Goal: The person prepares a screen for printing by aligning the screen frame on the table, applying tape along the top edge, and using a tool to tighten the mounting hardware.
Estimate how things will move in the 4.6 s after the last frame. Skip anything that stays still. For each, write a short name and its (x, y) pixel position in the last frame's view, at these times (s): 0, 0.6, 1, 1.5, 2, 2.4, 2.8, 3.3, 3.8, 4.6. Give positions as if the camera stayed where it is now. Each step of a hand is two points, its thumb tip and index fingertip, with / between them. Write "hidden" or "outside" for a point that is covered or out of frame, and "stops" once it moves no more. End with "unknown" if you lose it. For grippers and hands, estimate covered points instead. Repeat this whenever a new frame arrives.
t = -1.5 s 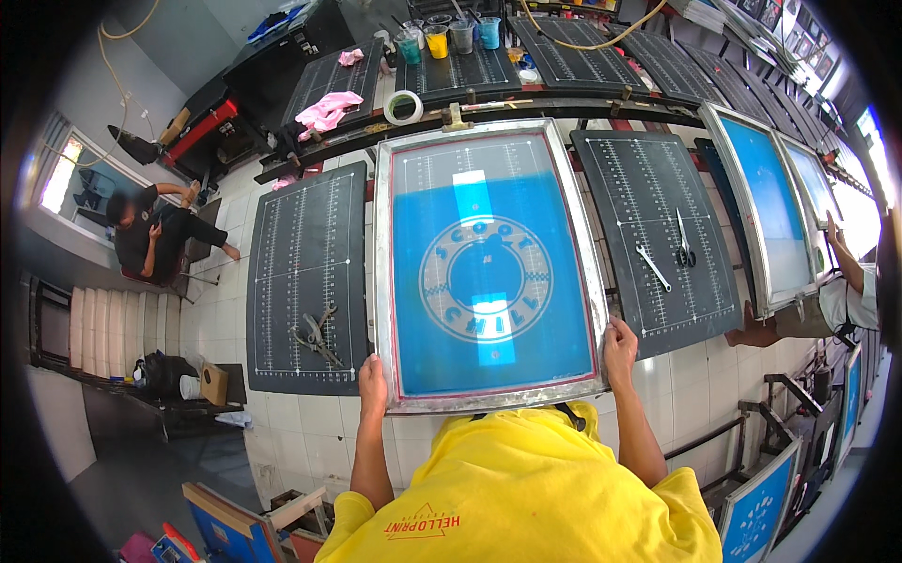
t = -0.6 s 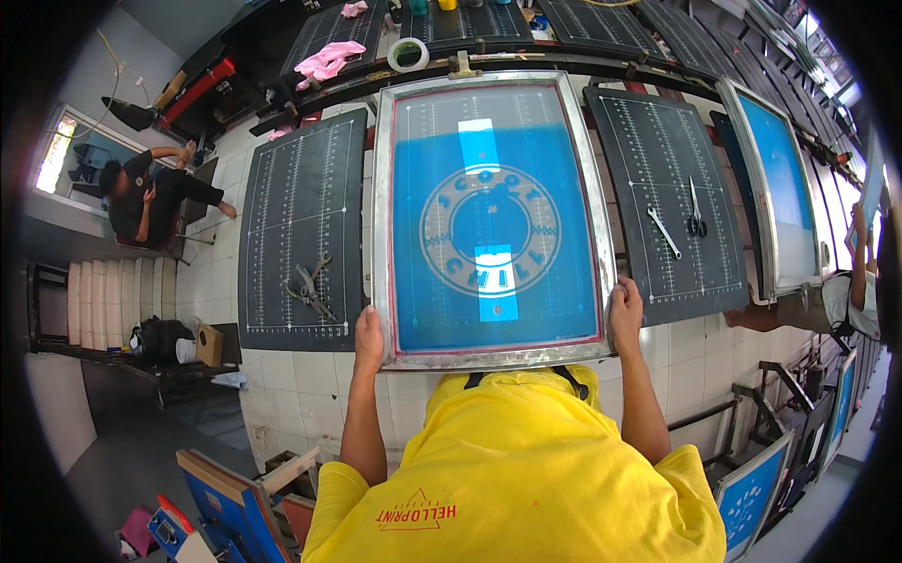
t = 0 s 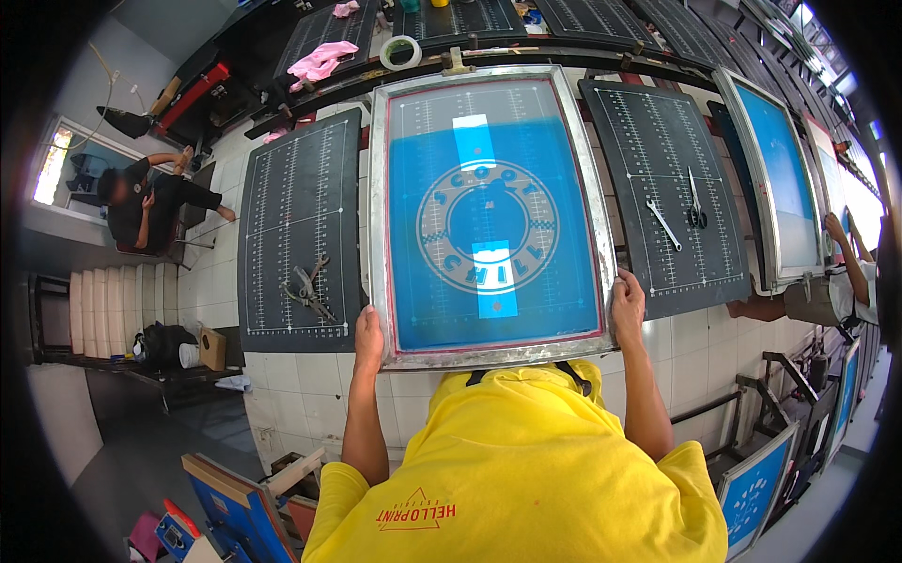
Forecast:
left hand: (369, 307)/(375, 306) (368, 308)/(376, 309) (368, 307)/(375, 307) (367, 308)/(375, 308) (366, 309)/(375, 312) (368, 312)/(373, 313) (369, 318)/(372, 318) (373, 322)/(381, 330) (370, 317)/(380, 325) (369, 315)/(377, 319)
right hand: (620, 280)/(616, 272) (620, 280)/(618, 272) (619, 279)/(616, 271) (619, 281)/(616, 274) (621, 279)/(618, 269) (608, 233)/(613, 217) (551, 185)/(559, 157) unknown

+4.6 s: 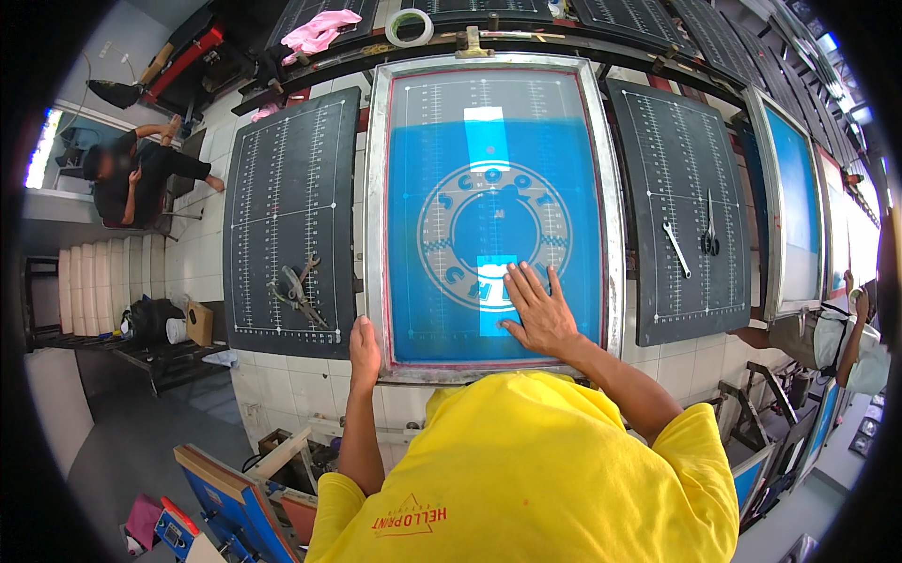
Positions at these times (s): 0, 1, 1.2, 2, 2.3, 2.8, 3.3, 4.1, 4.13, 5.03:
silver wrench: (676, 249) (676, 249) (676, 249) (673, 241) (654, 179) (554, 99) (480, 62) (400, 49) (400, 50) (369, 67)
left hand: (362, 318)/(370, 320) (362, 317)/(369, 317) (362, 320)/(370, 322) (363, 323)/(369, 321) (367, 322)/(371, 328) (367, 146)/(364, 143) (377, 72)/(382, 77) stops
right hand: (503, 322)/(507, 278) (652, 276)/(664, 259) (671, 274)/(681, 261) (682, 261)/(685, 260) (666, 200)/(666, 198) (571, 112)/(570, 108) (502, 69)/(502, 65) (419, 45)/(412, 44) (417, 44)/(411, 44) (366, 56)/(368, 57)

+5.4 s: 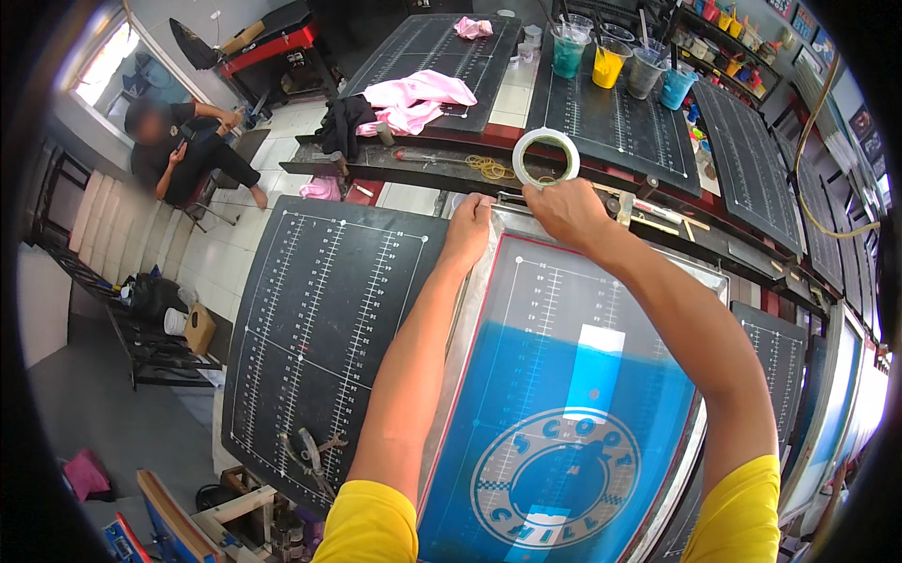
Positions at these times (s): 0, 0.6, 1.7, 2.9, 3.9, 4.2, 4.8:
silver wrench: (519, 205) (648, 294) (715, 468) (722, 456) (680, 298) (646, 248) (628, 250)
left hand: (487, 198)/(493, 204) (496, 198)/(497, 205) (450, 304)/(446, 285) (408, 430)/(405, 412) (590, 253)/(586, 220) (596, 258)/(597, 224) (595, 257)/(597, 225)
right hand: (543, 206)/(546, 203) (659, 315)/(665, 312) (717, 481)/(716, 481) (720, 467)/(716, 469) (682, 312)/(667, 302) (648, 247)/(633, 241) (644, 234)/(635, 233)

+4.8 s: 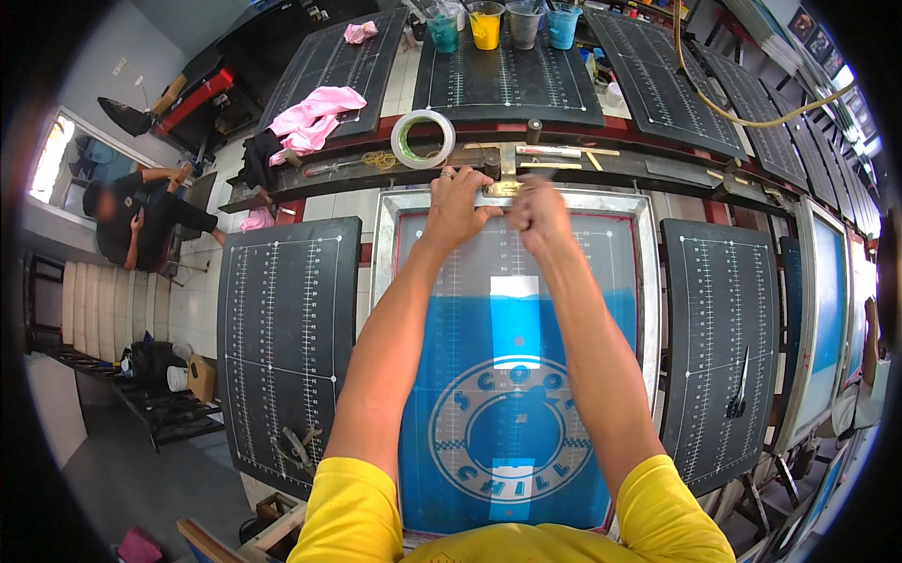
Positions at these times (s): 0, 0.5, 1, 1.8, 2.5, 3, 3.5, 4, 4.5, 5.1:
silver wrench: (521, 197) (518, 178) (517, 178) (651, 249) (681, 398) (675, 395) (687, 357) (683, 355) (605, 294) (431, 178)
left hand: (496, 212)/(487, 182) (494, 212)/(486, 183) (495, 211)/(486, 182) (475, 217)/(462, 181) (375, 424)/(368, 402) (371, 393)/(367, 375) (372, 249)/(370, 237) (380, 188)/(385, 191) (377, 189)/(384, 190) (384, 190)/(391, 193)
right hand: (534, 177)/(524, 178) (520, 175)/(513, 186) (523, 174)/(517, 189) (642, 272)/(623, 281) (670, 413)/(659, 421) (668, 412)/(657, 416) (685, 378)/(673, 381) (680, 376)/(667, 378) (618, 321)/(613, 307) (466, 181)/(453, 174)

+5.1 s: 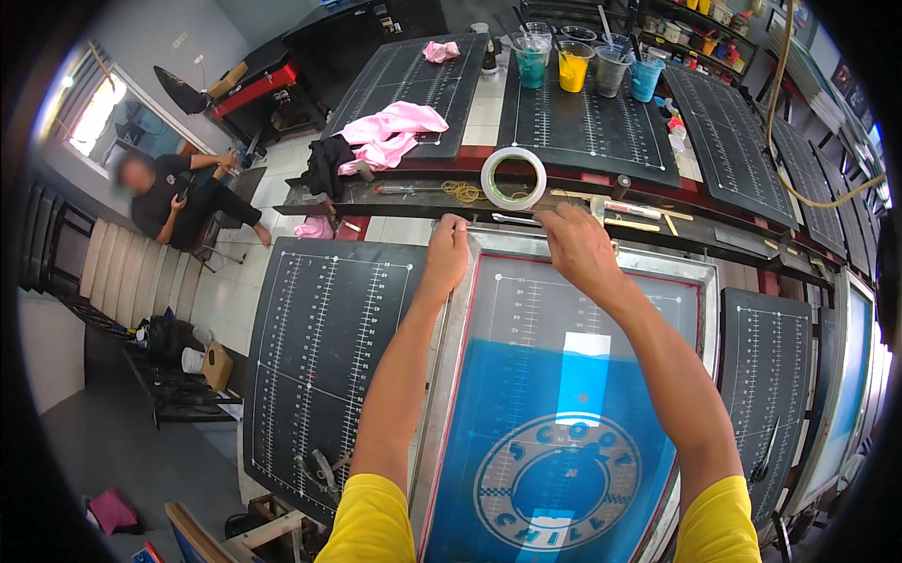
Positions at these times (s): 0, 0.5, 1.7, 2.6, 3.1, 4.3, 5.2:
silver wrench: (520, 221) (507, 224) (456, 207) (497, 225) (495, 224) (477, 222) (731, 461)
left hand: (461, 223)/(466, 226) (458, 223)/(465, 229) (461, 224)/(476, 227) (463, 225)/(475, 223) (488, 236)/(484, 222) (490, 232)/(477, 218) (438, 380)/(428, 352)
right hand: (556, 230)/(543, 220) (540, 230)/(527, 223) (457, 206)/(469, 198) (523, 220)/(522, 221) (512, 218)/(516, 214) (492, 163)/(495, 199) (716, 479)/(714, 481)

